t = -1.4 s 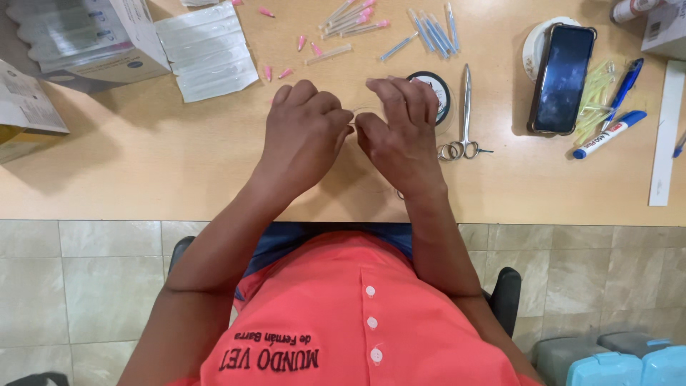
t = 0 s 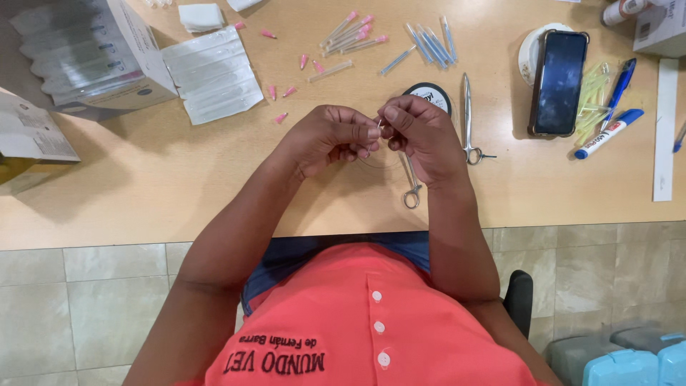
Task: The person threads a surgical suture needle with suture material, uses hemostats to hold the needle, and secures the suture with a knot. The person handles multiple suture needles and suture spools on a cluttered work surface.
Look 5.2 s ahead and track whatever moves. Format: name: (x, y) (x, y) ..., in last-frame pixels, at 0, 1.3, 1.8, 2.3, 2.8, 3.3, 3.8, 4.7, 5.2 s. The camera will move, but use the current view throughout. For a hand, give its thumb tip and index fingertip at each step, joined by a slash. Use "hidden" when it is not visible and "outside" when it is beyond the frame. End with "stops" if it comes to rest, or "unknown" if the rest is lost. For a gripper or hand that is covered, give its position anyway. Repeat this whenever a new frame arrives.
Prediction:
curved steel hemostat: (408, 175) (408, 175) (408, 175) (408, 175) (413, 161) (414, 164) (423, 154) (451, 191) (408, 157)
suture needle with nylon thread: (379, 123) (381, 124) (383, 132) (379, 126) (347, 103) (353, 109) (372, 125) (374, 127) (376, 130)
left hand: (377, 134)/(376, 130) (379, 134)/(376, 129) (378, 135)/(376, 130) (376, 128)/(374, 125) (348, 92)/(350, 92) (355, 98)/(354, 97) (375, 117)/(374, 113) (377, 118)/(376, 115) (379, 118)/(379, 118)
right hand: (387, 110)/(384, 109) (393, 101)/(390, 105) (393, 98)/(392, 102) (397, 102)/(385, 102) (416, 200)/(435, 165) (428, 195)/(440, 163) (439, 188)/(447, 170) (446, 251)/(438, 202) (429, 199)/(393, 197)

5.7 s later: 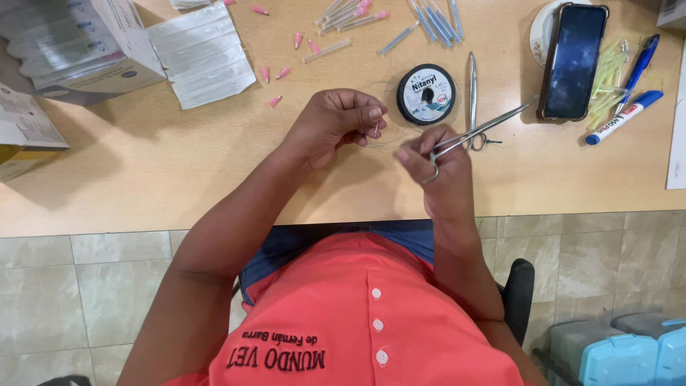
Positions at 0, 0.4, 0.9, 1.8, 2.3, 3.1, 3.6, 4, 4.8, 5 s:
curved steel hemostat: (467, 135) (461, 97) (452, 89) (391, 160) (389, 158) (388, 160) (395, 165) (394, 171) (391, 165) (390, 164)
suture needle with nylon thread: (377, 123) (382, 132) (385, 129) (385, 143) (383, 138) (379, 134) (372, 134) (384, 146) stops
left hand: (383, 111)/(381, 110) (388, 125)/(387, 123) (384, 135)/(381, 129) (384, 156)/(383, 140) (377, 154)/(380, 135) (369, 152)/(377, 138) (369, 144)/(373, 131) (378, 153)/(380, 141) (379, 158)/(384, 148) (377, 158)/(382, 147)
right hand: (402, 149)/(422, 150) (392, 114)/(422, 112) (386, 113)/(411, 109) (443, 182)/(378, 202) (440, 180)/(382, 204) (403, 187)/(395, 215) (440, 186)/(370, 213) (450, 190)/(377, 219) (437, 183)/(387, 215) (432, 181)/(393, 217)

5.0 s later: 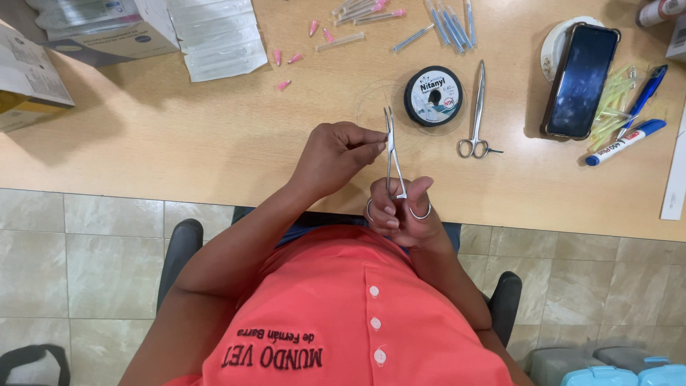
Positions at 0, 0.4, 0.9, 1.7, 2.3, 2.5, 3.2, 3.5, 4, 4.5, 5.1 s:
curved steel hemostat: (392, 155) (392, 155) (391, 161) (392, 156) (395, 155) (387, 169) stops
suture needle with nylon thread: (387, 136) (386, 137) (377, 126) (389, 135) (390, 132) (370, 115) (373, 126) (374, 128) (375, 134) stops
left hand: (380, 149)/(386, 139) (377, 148)/(384, 137) (375, 135)/(379, 126) (381, 150)/(388, 135) (377, 143)/(385, 135) (365, 127)/(372, 114) (363, 140)/(374, 127) (363, 143)/(374, 128) (363, 148)/(374, 134) (361, 152)/(373, 139) (363, 152)/(375, 139)
right hand: (432, 177)/(390, 210) (422, 178)/(397, 213) (400, 198)/(369, 212) (423, 178)/(376, 210) (429, 178)/(377, 209) (364, 210)/(374, 215) (365, 210)/(380, 211) stops

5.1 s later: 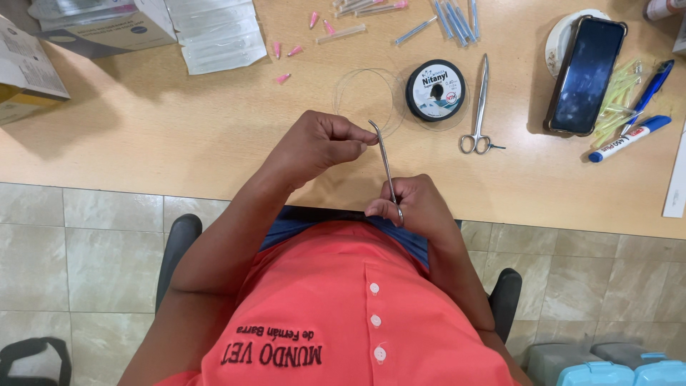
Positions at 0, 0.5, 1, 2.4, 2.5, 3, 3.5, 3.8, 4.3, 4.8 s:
curved steel hemostat: (387, 168) (392, 171) (386, 168) (385, 166) (385, 166) (385, 169) (406, 156) (392, 156) stops
suture needle with nylon thread: (376, 134) (367, 117) (373, 122) (377, 131) (377, 131) (375, 132) (383, 133) (390, 140) stops
left hand: (364, 147)/(376, 135) (364, 123)/(370, 114) (369, 128)/(375, 120) (369, 137)/(376, 130) (370, 138)/(377, 130) (368, 139)/(372, 134) (384, 140)/(383, 129) stops
right hand: (365, 208)/(382, 212) (364, 214)/(373, 205) (362, 209)/(373, 210) (367, 207)/(382, 211) (367, 207)/(382, 211) (365, 208)/(380, 212) (428, 196)/(374, 201) (436, 187)/(373, 209) (428, 193)/(384, 220) (417, 196)/(375, 216)

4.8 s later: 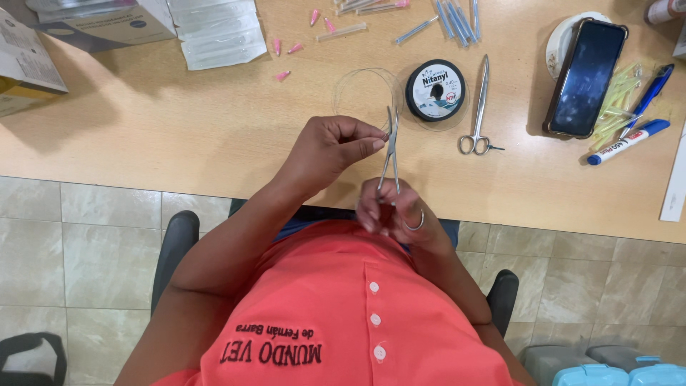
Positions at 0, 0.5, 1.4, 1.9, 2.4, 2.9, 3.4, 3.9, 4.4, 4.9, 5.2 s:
curved steel hemostat: (390, 155) (393, 165) (385, 172) stops
suture needle with nylon thread: (386, 136) (363, 103) (386, 129) (388, 133) (385, 133) (371, 110) (386, 137) (380, 132) (371, 115) (374, 112) (395, 135)
left hand: (384, 144)/(384, 133) (367, 110)/(368, 102) (386, 143)/(387, 137) (384, 147)/(385, 142) (380, 139)/(385, 135) (375, 117)/(377, 84) (380, 154)/(392, 131) (371, 142)/(387, 121) (372, 122)/(378, 88) (373, 124)/(382, 88) (387, 152)/(406, 127)
right hand: (416, 195)/(373, 215) (396, 211)/(418, 148) (391, 130)/(392, 116) (398, 113)/(399, 121) (391, 115)/(380, 102) (376, 131)/(376, 137) (399, 113)/(386, 109) (387, 133)/(384, 136) (382, 145)/(379, 149) (391, 137)/(385, 142) (408, 121)/(398, 125)

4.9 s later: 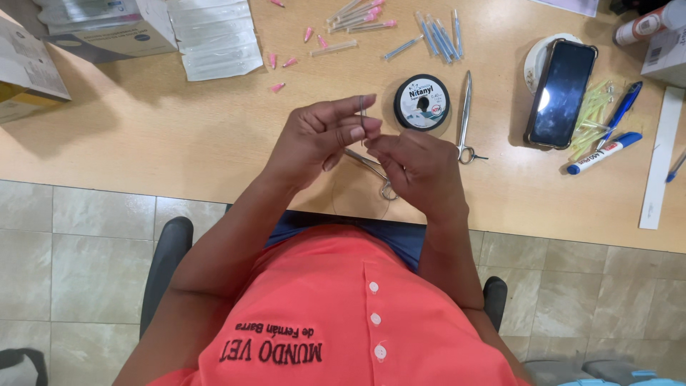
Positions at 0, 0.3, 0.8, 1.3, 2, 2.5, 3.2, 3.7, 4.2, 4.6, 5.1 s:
suture needle with nylon thread: (362, 121) (381, 143) (376, 133) (358, 119) (355, 119) (377, 138) (370, 131) (375, 139) (367, 156) (361, 167) (373, 145)
left hand: (361, 133)/(370, 100) (375, 159)/(393, 136) (366, 147)/(377, 132) (361, 132)/(365, 98) (360, 138)/(363, 101) (362, 150)/(377, 143) (362, 144)/(371, 132) (365, 154)/(375, 137) (363, 171)/(368, 152) (359, 182)/(367, 149) (366, 149)/(370, 126)
right hand: (377, 144)/(373, 149) (392, 129)/(384, 133) (384, 141)/(380, 139) (376, 143)/(369, 149) (371, 140)/(371, 144) (388, 141)/(386, 140) (372, 146)/(377, 153) (382, 141)/(383, 144) (374, 159)/(379, 114) (358, 177)/(354, 159) (378, 136)/(382, 138)

